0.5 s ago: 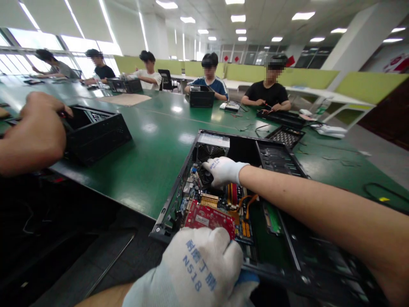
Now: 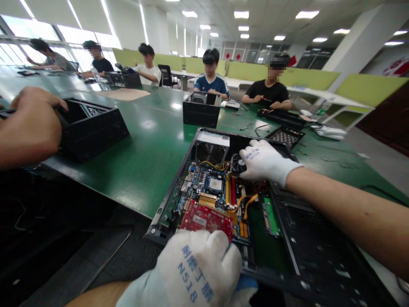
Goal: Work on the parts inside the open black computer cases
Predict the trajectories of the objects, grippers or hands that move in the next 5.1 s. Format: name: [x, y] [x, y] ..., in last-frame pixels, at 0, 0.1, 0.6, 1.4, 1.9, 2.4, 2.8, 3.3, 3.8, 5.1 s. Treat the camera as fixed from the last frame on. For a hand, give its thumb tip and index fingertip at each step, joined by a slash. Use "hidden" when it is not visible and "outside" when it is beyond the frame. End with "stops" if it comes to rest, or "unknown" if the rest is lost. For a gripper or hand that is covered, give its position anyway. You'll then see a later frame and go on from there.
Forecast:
left hand: [244, 281]/[226, 264] [245, 285]/[227, 266] [239, 278]/[227, 263] [228, 186]/[225, 181] [218, 191]/[221, 181] [217, 189]/[216, 181] [217, 188]/[218, 181] [217, 189]/[218, 181] [216, 190]/[218, 181] [239, 200]/[226, 202]
right hand: [240, 173]/[245, 162] [241, 170]/[246, 161] [231, 163]/[240, 158] [281, 171]/[273, 163] [279, 179]/[271, 170] stops

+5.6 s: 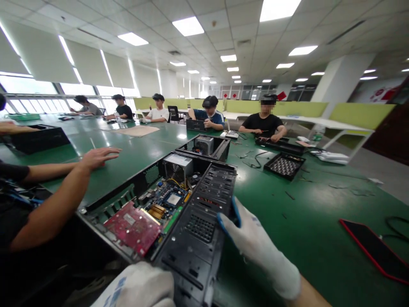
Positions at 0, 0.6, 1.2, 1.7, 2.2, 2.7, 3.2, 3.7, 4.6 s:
black computer case with red graphics card: [173, 213] [109, 186] [111, 158] stops
black computer case with dark motherboard: [206, 148] [206, 148] [202, 157] [212, 193] [247, 239] [249, 239] [250, 241] [253, 244] [253, 244]
round CPU fan with orange label: hidden hidden hidden [220, 208] [220, 208] [220, 208] [220, 208] [214, 206] [251, 195]
right hand: [220, 214]/[221, 194] [174, 174]/[181, 167] [204, 164]/[208, 159] [223, 212]/[233, 212] outside outside [247, 236]/[253, 228] [221, 221]/[221, 222] [249, 199]/[251, 198]

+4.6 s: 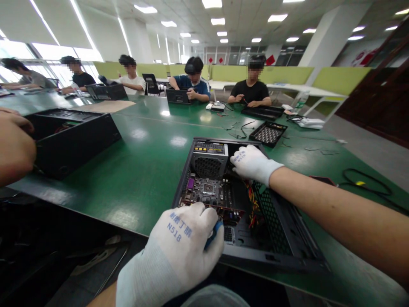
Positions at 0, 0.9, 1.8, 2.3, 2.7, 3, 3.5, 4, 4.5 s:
round CPU fan with orange label: [236, 164] [253, 170] stops
left hand: [217, 225]/[211, 233] [223, 190]/[218, 179] [208, 195]/[211, 185] [208, 193]/[211, 185] [210, 191]/[211, 185] [209, 192]/[212, 184] [210, 192]/[212, 185] [209, 193]/[212, 183] [210, 198]/[212, 184]
right hand: [234, 168]/[236, 167] [246, 172]/[246, 169] stops

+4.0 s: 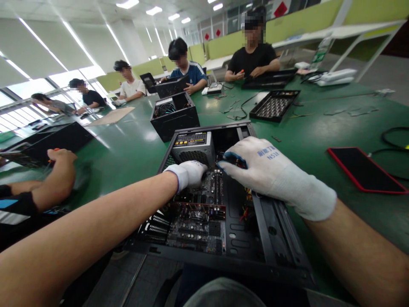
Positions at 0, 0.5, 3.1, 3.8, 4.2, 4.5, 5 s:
black computer case with green motherboard: [175, 116] [175, 116] [171, 121] [182, 162] [188, 185] [190, 190] [201, 198]
CPU fan with teal blades: hidden hidden [129, 185] [129, 185] [129, 185] [129, 185] [181, 185]
left hand: [201, 186]/[204, 175] [201, 192]/[205, 177] [173, 208]/[174, 208] [164, 212]/[166, 217] [164, 216]/[162, 223] [170, 231]/[165, 240] [170, 229]/[164, 239]
right hand: [220, 164]/[226, 156] [221, 164]/[226, 157] [176, 125]/[177, 118] [185, 180]/[197, 173] [197, 238]/[204, 231] unknown

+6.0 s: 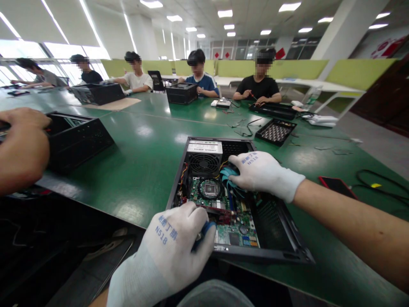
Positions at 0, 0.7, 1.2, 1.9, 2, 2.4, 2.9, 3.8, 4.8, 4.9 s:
CPU fan with teal blades: [231, 177] [232, 160] [236, 162] [242, 161] [241, 161] [238, 162] [236, 162] [233, 161] [230, 162] [229, 163]
left hand: [209, 224]/[203, 233] [209, 223]/[202, 232] [209, 224]/[204, 231] [211, 191]/[216, 180] unknown
right hand: [231, 175]/[231, 165] [224, 160]/[232, 152] [238, 159]/[245, 152] [243, 164]/[246, 158] stops

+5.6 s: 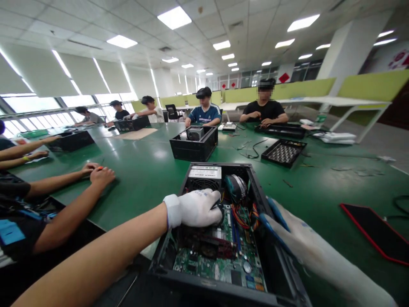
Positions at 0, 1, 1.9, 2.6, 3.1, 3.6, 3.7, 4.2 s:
black computer case with green motherboard: [224, 239] [133, 189] [97, 171] stops
black computer case with purple port: [194, 142] [194, 142] [192, 146] [205, 186] [226, 217] [225, 223] [227, 226] [230, 230]
small silver CPU chips: hidden hidden hidden [164, 239] [196, 242] [200, 256] stops
left hand: [219, 211]/[215, 207] [166, 215]/[166, 217] [177, 232]/[177, 230] [172, 230]/[171, 235] [204, 235]/[198, 240] [207, 248]/[200, 257] stops
right hand: [264, 213]/[262, 192] [160, 173]/[164, 168] [195, 149]/[198, 144] [221, 211]/[226, 205] [260, 289]/[258, 278] [271, 294]/[262, 261] [250, 266]/[246, 240] [216, 215]/[217, 216]

